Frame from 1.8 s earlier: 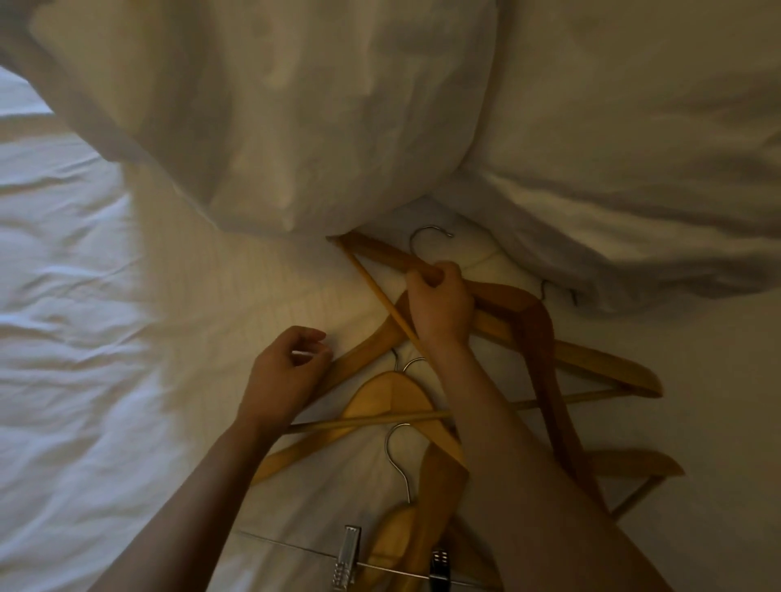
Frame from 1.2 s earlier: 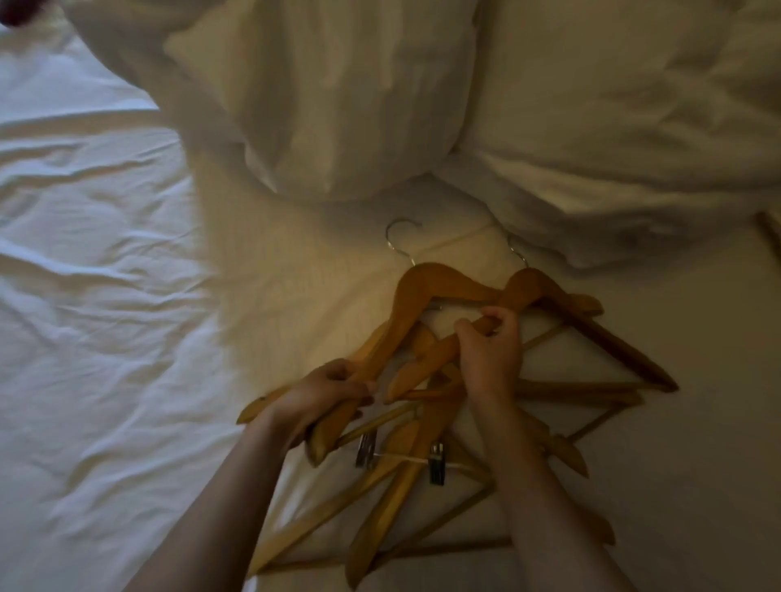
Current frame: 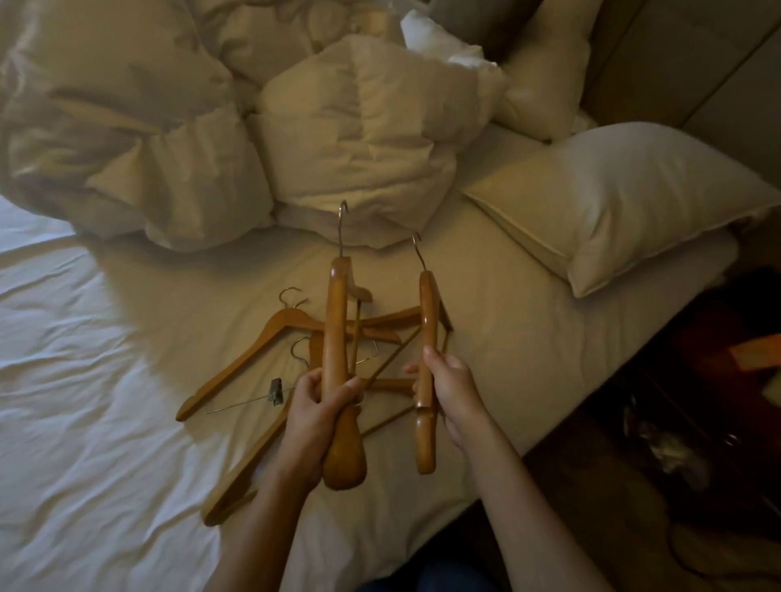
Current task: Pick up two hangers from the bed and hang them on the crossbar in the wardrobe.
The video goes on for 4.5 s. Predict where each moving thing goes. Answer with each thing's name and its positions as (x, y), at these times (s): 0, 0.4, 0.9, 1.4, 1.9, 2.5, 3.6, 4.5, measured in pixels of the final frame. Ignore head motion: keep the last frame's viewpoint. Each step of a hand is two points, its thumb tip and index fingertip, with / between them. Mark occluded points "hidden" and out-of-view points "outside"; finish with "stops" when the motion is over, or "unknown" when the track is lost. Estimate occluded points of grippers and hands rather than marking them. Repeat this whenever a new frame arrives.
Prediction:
slim wooden hanger: (428, 330) (465, 354) (614, 377) outside outside outside hidden hidden
wide-shouldered wooden hanger: (338, 336) (375, 351) (532, 369) (741, 441) outside outside hidden hidden
left hand: (360, 382)/(341, 368) (399, 395)/(379, 376) (576, 423)/(535, 392) outside/(745, 467) outside outside unknown
right hand: (426, 348)/(411, 356) (446, 392)/(446, 374) (614, 407)/(601, 397) outside outside outside unknown

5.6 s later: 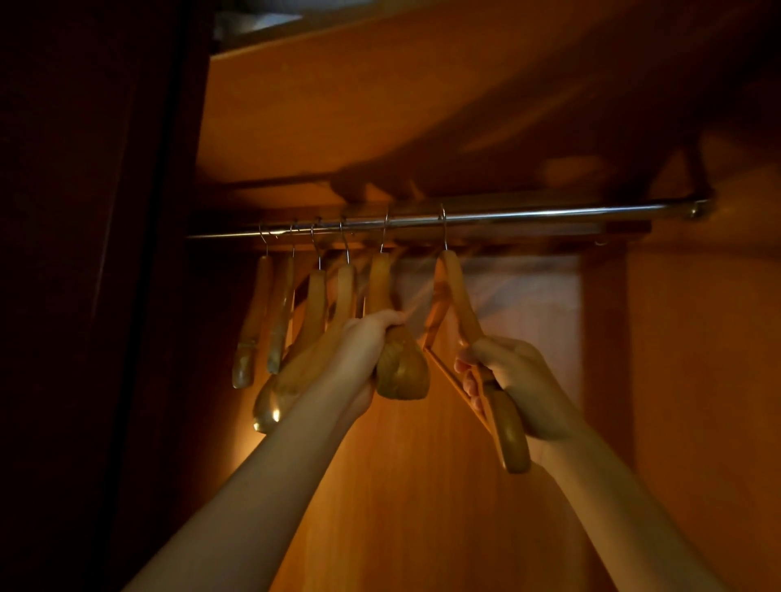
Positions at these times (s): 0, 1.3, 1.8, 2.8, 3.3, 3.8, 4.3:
slim wooden hanger: (464, 317) (417, 315) (416, 355) hidden hidden hidden hidden
wide-shouldered wooden hanger: (383, 305) (369, 325) (375, 363) hidden hidden hidden hidden
left hand: (408, 313)/(411, 322) (393, 338)/(373, 319) (369, 506)/(344, 469) unknown
right hand: (455, 353)/(456, 366) (398, 330)/(400, 328) (484, 531)/(489, 501) unknown

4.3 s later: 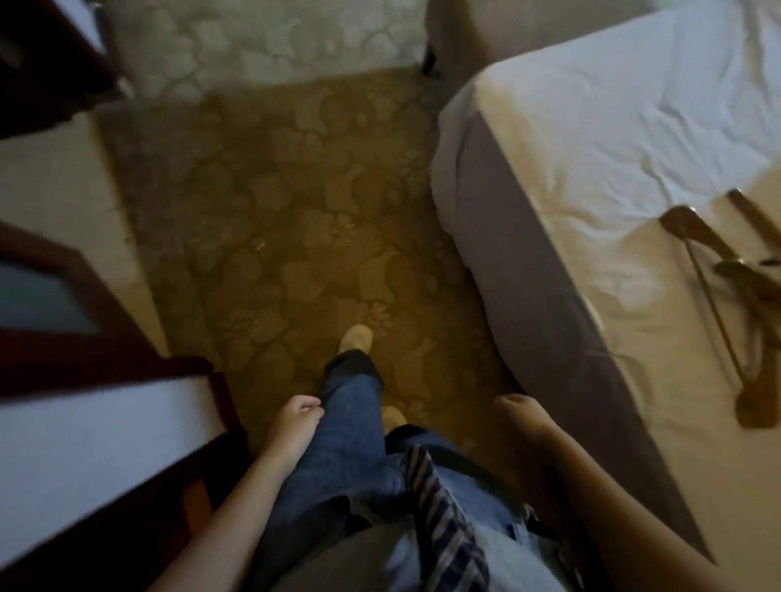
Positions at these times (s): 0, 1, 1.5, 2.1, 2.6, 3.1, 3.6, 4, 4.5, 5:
wooden hanger with metal clips: (757, 220) (757, 220) (757, 220) (757, 220) (757, 220) outside outside outside outside outside
wooden hanger with trouser bar: (759, 290) (759, 290) (759, 290) (759, 290) (759, 290) (759, 290) (759, 290) (759, 290) outside outside
left hand: (319, 406)/(322, 403) (494, 288)/(491, 290) (586, 242)/(585, 244) (702, 178)/(695, 184) (740, 175)/(742, 174) (744, 178)/(764, 173) (774, 187)/outside outside/(776, 270) outside outside
right hand: (495, 406)/(491, 418) (592, 404)/(582, 409) (658, 378)/(647, 377) (712, 318)/(691, 325) outside (777, 214)/(761, 239) outside outside outside outside

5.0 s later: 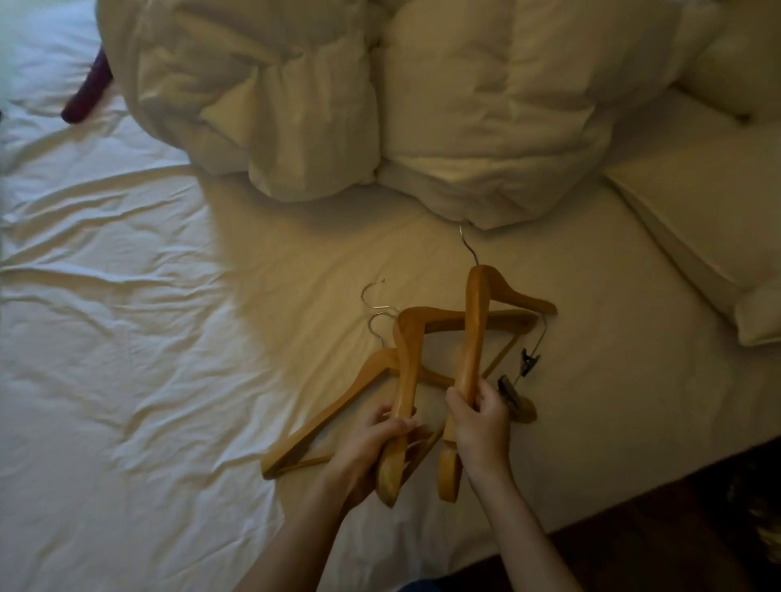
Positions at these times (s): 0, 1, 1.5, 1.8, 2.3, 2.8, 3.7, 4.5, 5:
wooden hanger with metal clips: (476, 311) (455, 435) outside outside outside outside hidden hidden hidden
wooden hanger with trouser bar: (410, 342) (340, 398) (570, 520) outside outside outside hidden hidden hidden
left hand: (419, 423)/(418, 410) (326, 555)/(311, 475) outside outside outside outside unknown
right hand: (447, 387)/(448, 397) (418, 519)/(404, 498) outside outside outside outside unknown

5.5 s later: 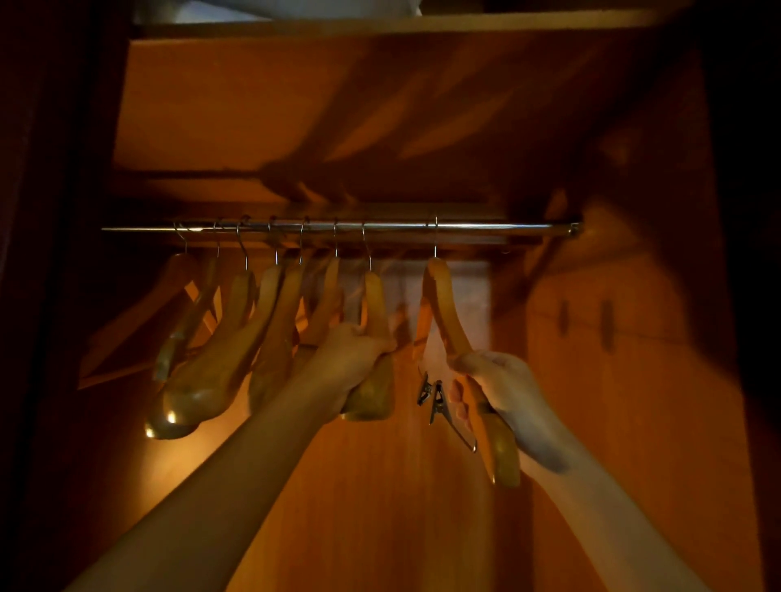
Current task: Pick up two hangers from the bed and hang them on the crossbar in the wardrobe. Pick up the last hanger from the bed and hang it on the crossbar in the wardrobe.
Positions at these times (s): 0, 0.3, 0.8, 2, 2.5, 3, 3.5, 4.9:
wooden hanger with metal clips: (449, 327) (435, 320) (415, 319) hidden hidden hidden hidden hidden
left hand: (393, 344)/(396, 349) (390, 354)/(380, 345) (396, 348)/(380, 345) outside unknown
right hand: (445, 361)/(449, 379) (430, 346)/(436, 366) (407, 335)/(401, 348) outside unknown

